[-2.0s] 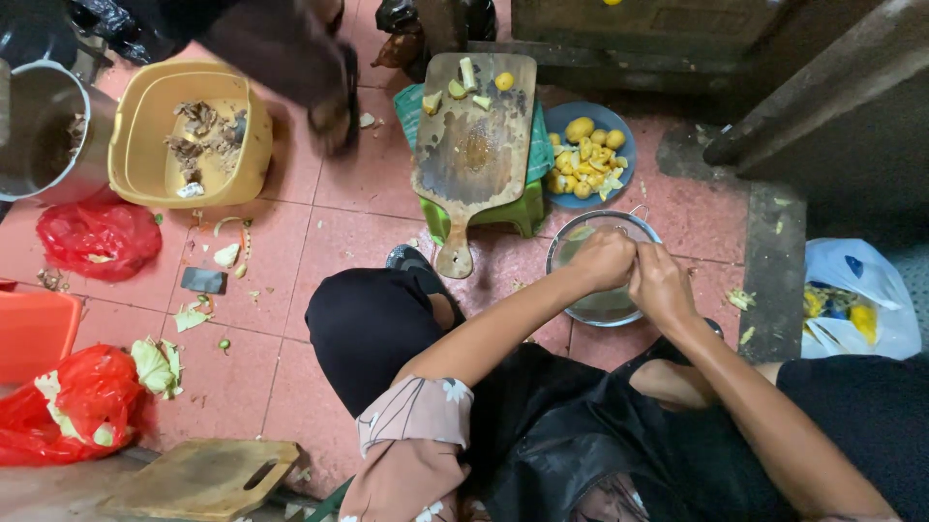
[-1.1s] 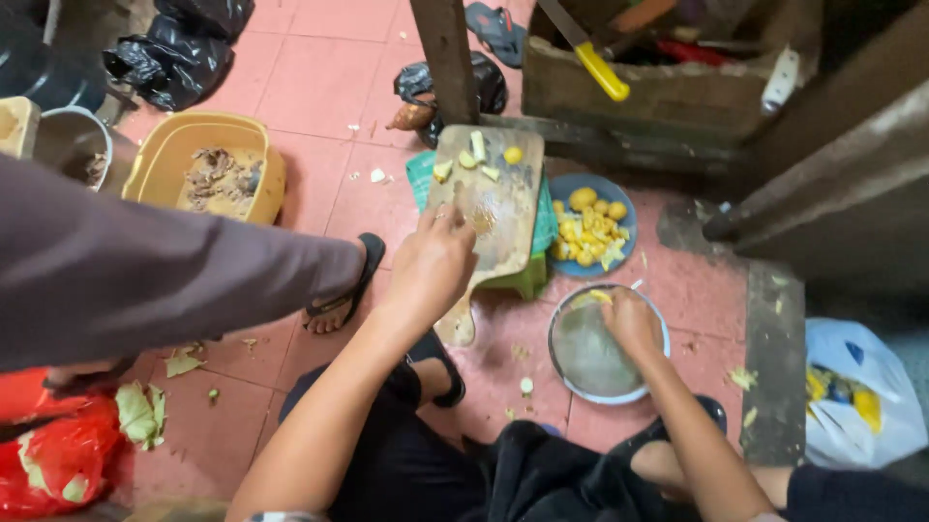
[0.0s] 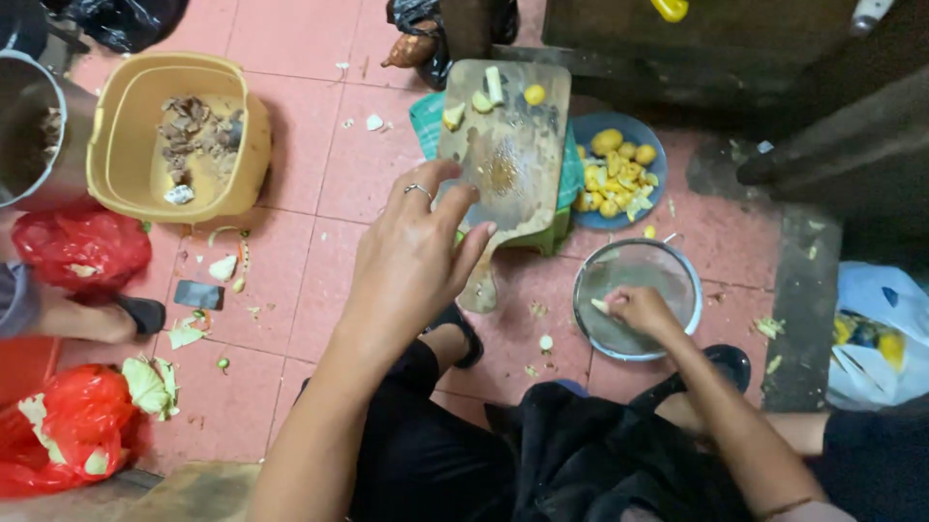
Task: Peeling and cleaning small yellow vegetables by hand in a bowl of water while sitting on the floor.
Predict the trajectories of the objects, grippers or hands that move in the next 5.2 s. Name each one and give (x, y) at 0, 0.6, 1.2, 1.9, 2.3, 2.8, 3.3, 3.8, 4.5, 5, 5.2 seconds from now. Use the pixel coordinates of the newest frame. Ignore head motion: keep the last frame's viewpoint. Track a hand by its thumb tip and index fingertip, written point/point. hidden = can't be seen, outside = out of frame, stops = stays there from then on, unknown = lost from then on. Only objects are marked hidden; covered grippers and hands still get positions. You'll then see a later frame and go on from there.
small pale lemon wedge: (601, 304) (596, 333) (600, 315) (619, 314) (606, 343) hidden hidden hidden hidden hidden hidden
left hand: (486, 232)/(474, 198) (580, 326)/(569, 332) (575, 323)/(567, 325) stops
right hand: (607, 305)/(604, 301) (605, 330)/(602, 330) (606, 318)/(607, 322) (606, 322)/(613, 314) (610, 346)/(606, 337) (595, 332)/(594, 338) (601, 323)/(598, 323) (604, 333)/(601, 331) (603, 316)/(603, 317) (609, 310)/(609, 315) (612, 322)/(611, 322)

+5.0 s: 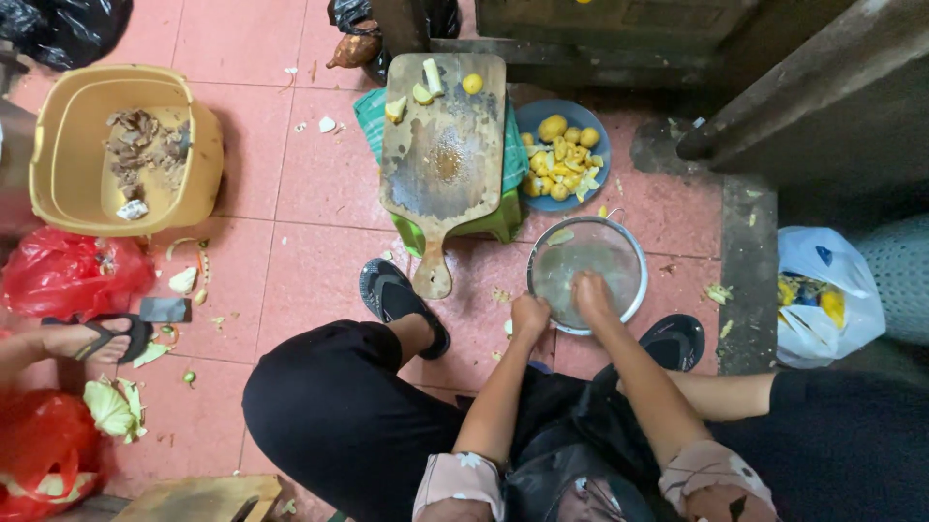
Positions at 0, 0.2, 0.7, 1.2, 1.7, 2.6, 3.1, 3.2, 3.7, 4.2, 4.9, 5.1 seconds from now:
small pale lemon wedge: hidden hidden (575, 303) (572, 299) hidden hidden hidden hidden (598, 206) hidden hidden hidden
rounded yellow lemon chunk: (422, 94) (422, 94) (422, 94) (422, 94) (422, 94) (422, 94) (422, 94) (422, 94) (422, 94) (422, 94) (533, 204) (560, 286)
left hand: (539, 302)/(535, 305) (542, 301)/(537, 303) (540, 300)/(536, 301) (540, 301)/(535, 302) (539, 300)/(535, 301) (538, 297)/(534, 297) (542, 299)/(536, 302) (543, 298)/(537, 300) (547, 281)/(535, 293) (516, 255)/(522, 268) (522, 257)/(527, 269) (532, 266)/(532, 276)
right hand: (574, 286)/(575, 290) (577, 296)/(577, 296) (585, 304)/(583, 302) (579, 296)/(581, 297) (572, 304)/(563, 304) (563, 298)/(563, 302) (582, 291)/(580, 292) (578, 301)/(578, 302) (595, 214)/(592, 211) (464, 115)/(463, 112) (529, 214)/(532, 191) (558, 292)/(561, 276)

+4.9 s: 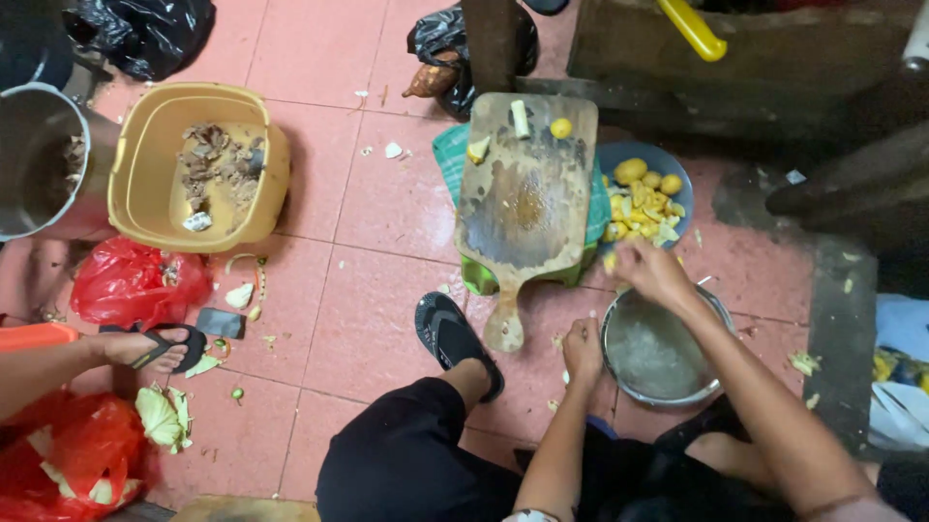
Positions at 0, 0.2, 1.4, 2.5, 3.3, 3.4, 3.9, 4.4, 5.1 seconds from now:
rounded yellow lemon chunk: (611, 262) (627, 348) (638, 353) (619, 354) (619, 338) (619, 328) (638, 344) (657, 325) hidden
left hand: (593, 317)/(593, 327) (602, 327)/(598, 335) (599, 350)/(591, 353) (598, 356)/(589, 353) (598, 357)/(588, 352) (596, 357)/(586, 353) (631, 339)/(634, 333) (641, 321)/(641, 322) (655, 330)/(649, 335)
right hand: (608, 274)/(613, 250) (626, 356)/(630, 339) (644, 361)/(641, 355) (627, 358)/(628, 362) (627, 342)/(624, 344) (629, 332)/(625, 335) (637, 351)/(639, 342) (674, 338)/(665, 323) (675, 333)/(668, 336)

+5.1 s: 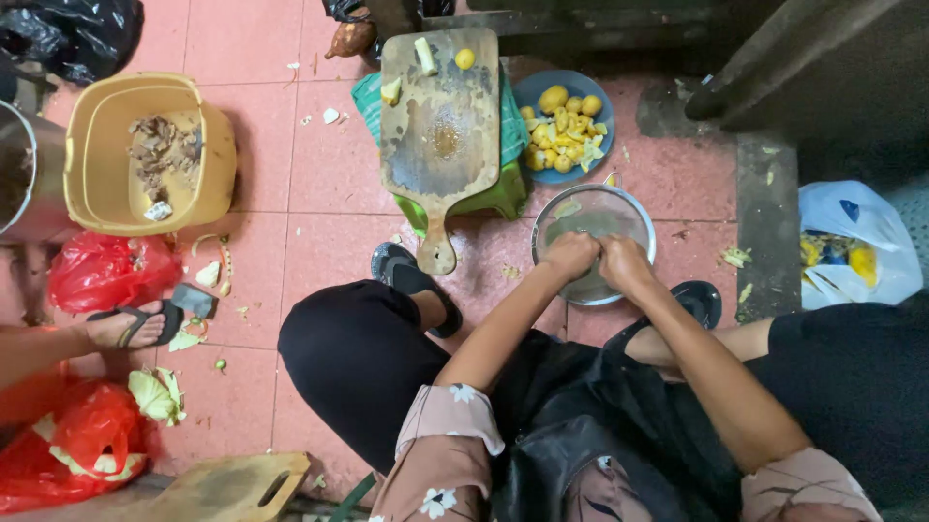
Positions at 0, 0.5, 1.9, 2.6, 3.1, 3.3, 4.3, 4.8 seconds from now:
rounded yellow lemon chunk: hidden hidden (583, 280) (570, 288) (567, 288) (566, 288) (564, 277) (563, 286)
left hand: (590, 250)/(587, 257) (579, 256)/(578, 261) (550, 250)/(542, 243) (540, 280)/(538, 282) (541, 284)/(536, 283) (541, 284)/(536, 283) (541, 281)/(532, 277) (541, 280)/(532, 275)
right hand: (603, 247)/(598, 252) (599, 262)/(594, 262) (587, 285)/(589, 279) (576, 290)/(573, 292) (573, 286)/(573, 288) (572, 286)/(574, 289) (574, 280)/(565, 275) (569, 287)/(570, 289)

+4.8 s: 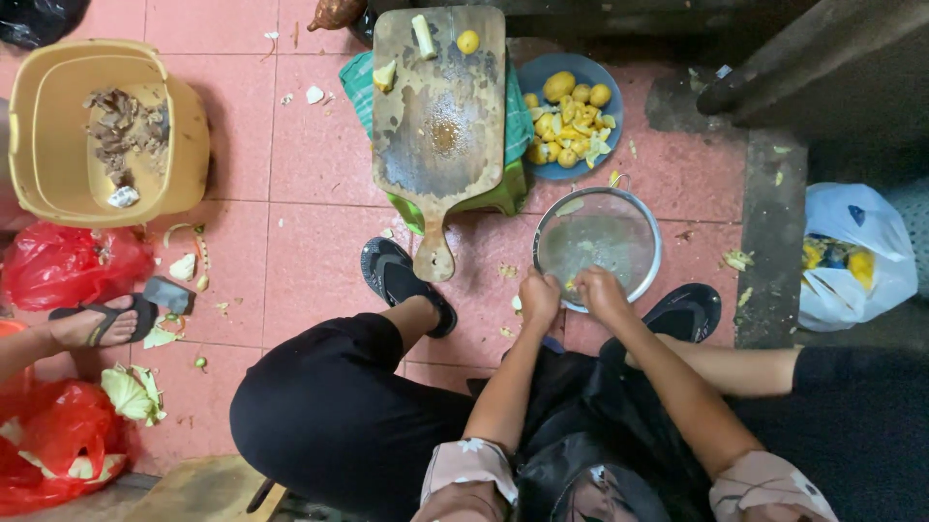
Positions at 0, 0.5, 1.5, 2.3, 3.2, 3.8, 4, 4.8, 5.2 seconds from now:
rounded yellow lemon chunk: (570, 286) (574, 262) (574, 273) (596, 175) hidden hidden hidden hidden hidden
long pale lemon wedge: (424, 36) (424, 36) (424, 36) (424, 36) (420, 57) (583, 270) (575, 264) (574, 266) (563, 279)
left hand: (547, 279)/(538, 272) (547, 279)/(535, 272) (548, 279)/(534, 269) (558, 256)/(537, 258) (542, 236)/(527, 241) (551, 271)/(538, 273) (550, 273)/(542, 279) (531, 252)/(527, 254) (545, 276)/(541, 282)
right hand: (577, 287)/(578, 290) (581, 265)/(580, 266) (572, 277)/(572, 280) (603, 179)/(596, 172) (446, 80)/(457, 74) (590, 286)/(592, 269) (579, 275)/(578, 261) (578, 266)/(575, 260) (568, 285)/(567, 283)

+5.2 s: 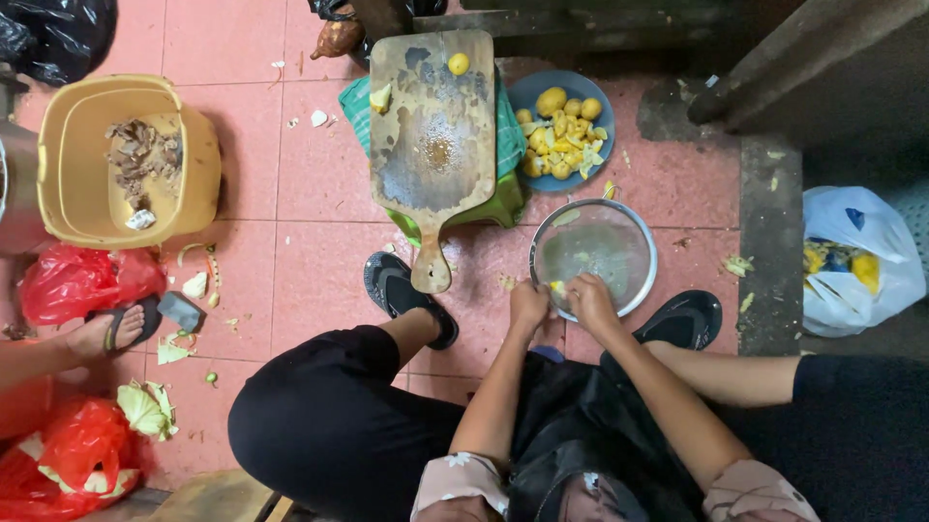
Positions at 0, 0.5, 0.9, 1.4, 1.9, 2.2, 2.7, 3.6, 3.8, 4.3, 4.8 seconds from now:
long pale lemon wedge: (559, 289) (562, 280) (565, 274) (566, 280) (565, 275) (565, 273) (563, 275) (564, 286) (561, 292) (565, 267) (567, 269)
right hand: (566, 294)/(565, 292) (567, 284)/(570, 287) (576, 279)/(574, 274) (579, 291)/(579, 288) (576, 283)/(579, 284) (578, 280)/(579, 279) (564, 279)/(568, 275) (574, 282)/(576, 284) (570, 289)/(570, 292) (577, 264)/(577, 264) (588, 277)/(588, 280)

